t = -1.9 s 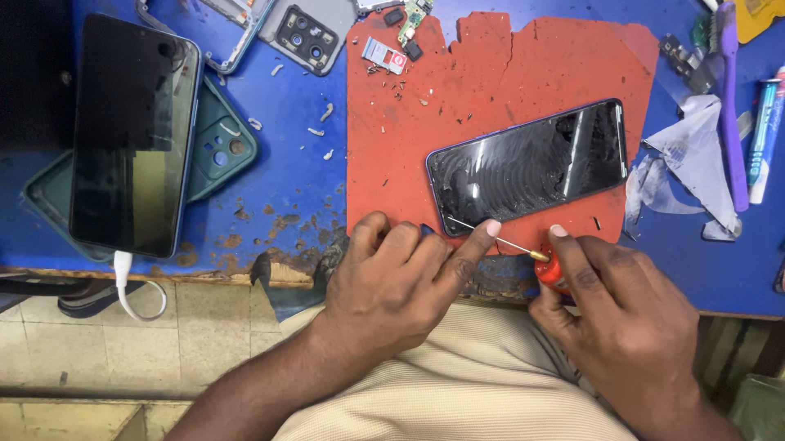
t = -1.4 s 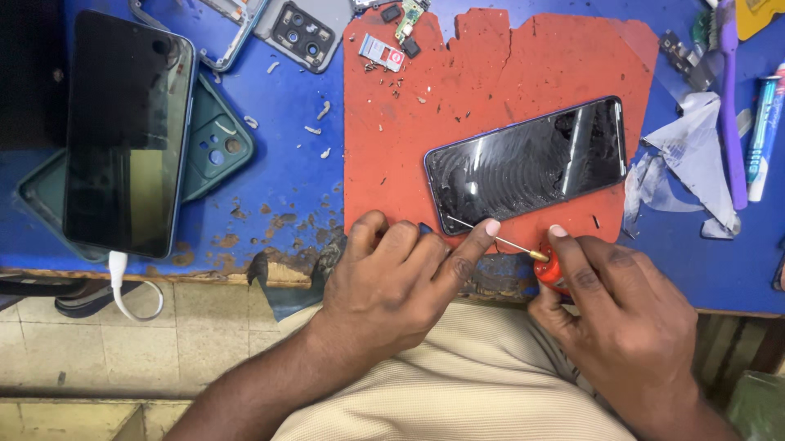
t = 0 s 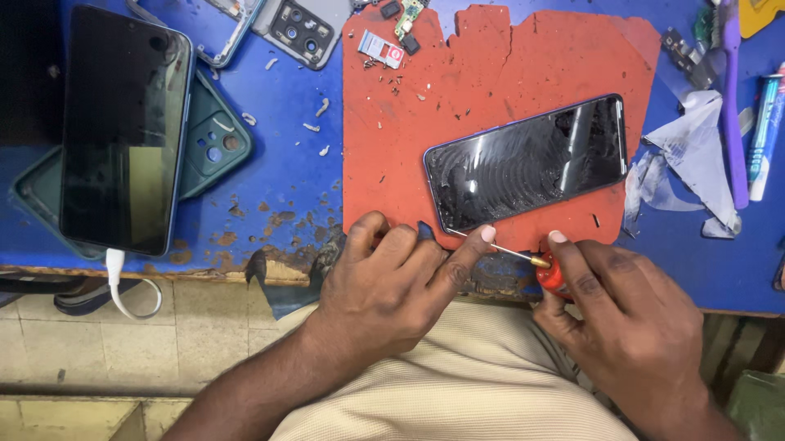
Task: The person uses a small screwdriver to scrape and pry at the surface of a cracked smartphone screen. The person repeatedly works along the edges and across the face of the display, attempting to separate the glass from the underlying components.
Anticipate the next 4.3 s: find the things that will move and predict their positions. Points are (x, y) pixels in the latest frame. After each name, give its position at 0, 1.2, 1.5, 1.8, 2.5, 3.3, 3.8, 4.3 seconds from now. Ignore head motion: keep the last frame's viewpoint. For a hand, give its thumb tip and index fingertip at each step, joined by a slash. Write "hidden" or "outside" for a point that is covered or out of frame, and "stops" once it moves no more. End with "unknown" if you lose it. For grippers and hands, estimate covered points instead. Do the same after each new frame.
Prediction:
cracked black smartphone: (525, 163) (525, 163) (533, 160) (554, 173) (536, 172) stops
red-handled screwdriver tool: (548, 271) (547, 254) (553, 258) (568, 288) (564, 295) stops
left hand: (443, 269)/(487, 225) (457, 246)/(480, 174) (483, 254)/(477, 145) (487, 274)/(540, 235) (472, 273)/(527, 242) (472, 277)/(524, 246) stops
right hand: (550, 291)/(558, 236) (543, 272)/(563, 215) (546, 277)/(569, 221) (562, 305)/(586, 254) (553, 315)/(580, 262) stops

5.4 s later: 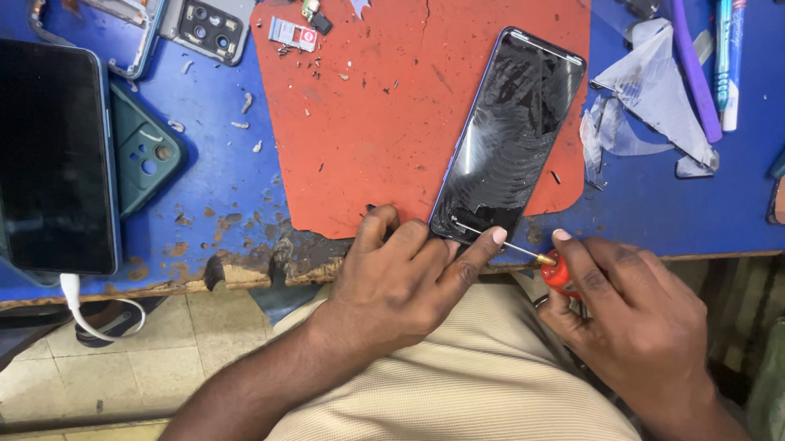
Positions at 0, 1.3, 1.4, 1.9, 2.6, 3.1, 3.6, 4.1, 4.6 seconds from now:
red-handled screwdriver tool: (556, 269) (555, 274) (554, 274) (540, 259) (543, 256) (541, 258) stops
left hand: (459, 268)/(497, 229) (461, 273)/(491, 235) (462, 273)/(491, 236) (434, 262)/(477, 209) (433, 268)/(475, 212) (434, 270)/(475, 215) (434, 269)/(474, 218) stops
right hand: (556, 288)/(563, 235) (554, 291)/(560, 239) (552, 292)/(560, 239) (540, 282)/(551, 224) (539, 274)/(552, 218) (541, 275)/(551, 221) stops

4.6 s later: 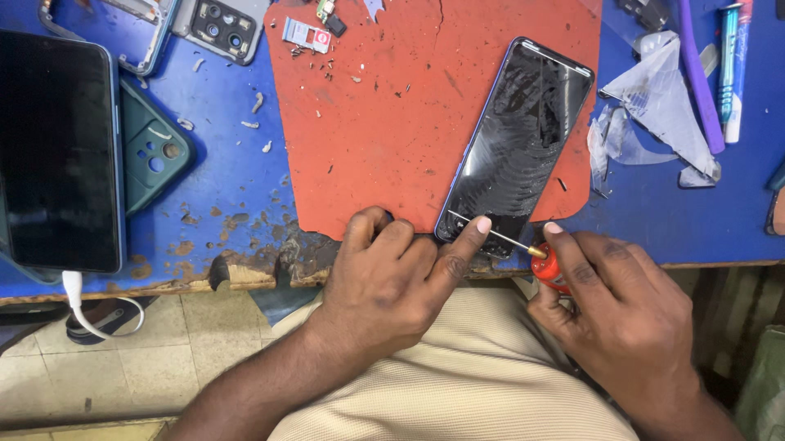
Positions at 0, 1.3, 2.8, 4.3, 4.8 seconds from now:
left hand: (442, 268)/(479, 216) (448, 265)/(474, 223) (445, 260)/(475, 229) (447, 268)/(472, 234) (449, 257)/(480, 228)

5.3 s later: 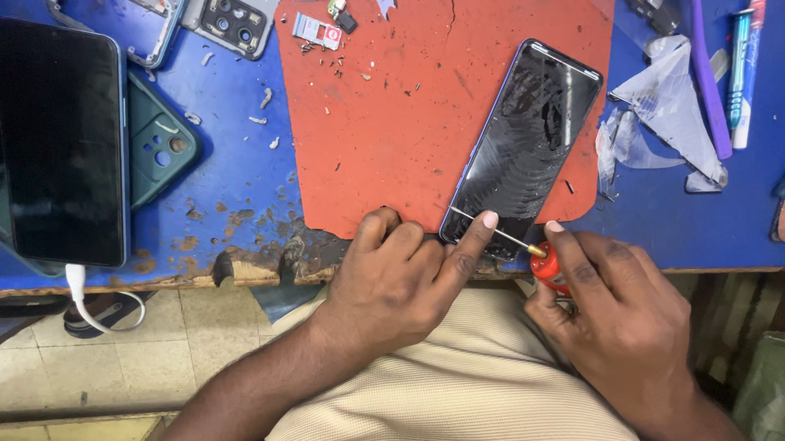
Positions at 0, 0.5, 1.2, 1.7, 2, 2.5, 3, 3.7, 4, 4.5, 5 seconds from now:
left hand: (448, 264)/(485, 214) (447, 269)/(484, 212) (446, 269)/(485, 211) (447, 268)/(484, 215) (449, 268)/(481, 219) (449, 266)/(479, 225) (451, 259)/(489, 224) (447, 268)/(491, 223) (456, 268)/(490, 226) (455, 270)/(488, 232) (455, 274)/(492, 234)
right hand: (539, 281)/(554, 225) (542, 279)/(555, 222) (543, 277)/(559, 221) (544, 281)/(557, 226) (545, 283)/(555, 231) (542, 289)/(549, 235) (546, 280)/(562, 226) (553, 283)/(563, 230) (556, 280)/(560, 232) (551, 287)/(558, 235) (554, 288)/(555, 236)

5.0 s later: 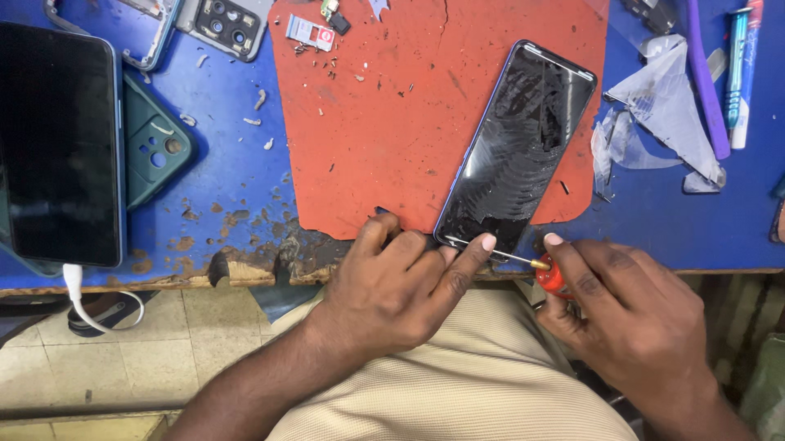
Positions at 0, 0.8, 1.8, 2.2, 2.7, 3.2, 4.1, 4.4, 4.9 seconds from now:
left hand: (454, 275)/(489, 235) (452, 267)/(496, 232) (460, 276)/(493, 237) (455, 270)/(498, 235) (457, 273)/(496, 237) (448, 266)/(490, 226) (452, 279)/(484, 238) (453, 280)/(484, 242) (439, 279)/(470, 244)
right hand: (553, 289)/(554, 236) (556, 283)/(565, 236) (558, 289)/(560, 238) (564, 284)/(567, 239) (559, 289)/(561, 237) (545, 282)/(553, 228) (551, 288)/(551, 236) (550, 288)/(554, 241) (567, 291)/(571, 237)

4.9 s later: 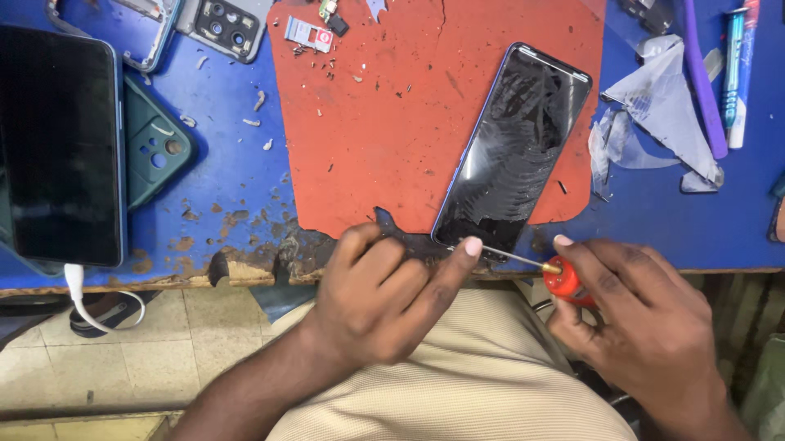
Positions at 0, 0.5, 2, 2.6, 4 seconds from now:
cracked black smartphone: (510, 152) (510, 152) (491, 160) stops
red-handled screwdriver tool: (561, 276) (543, 318) (635, 230) (599, 217) (598, 224)
left hand: (437, 279)/(467, 244) (412, 363)/(407, 334) (457, 250)/(444, 164) (468, 251)/(437, 208) (468, 253)/(439, 217)
right hand: (565, 290)/(569, 237) (556, 319)/(548, 280) (616, 245)/(651, 196) (593, 238)/(615, 179) (594, 243)/(618, 188)

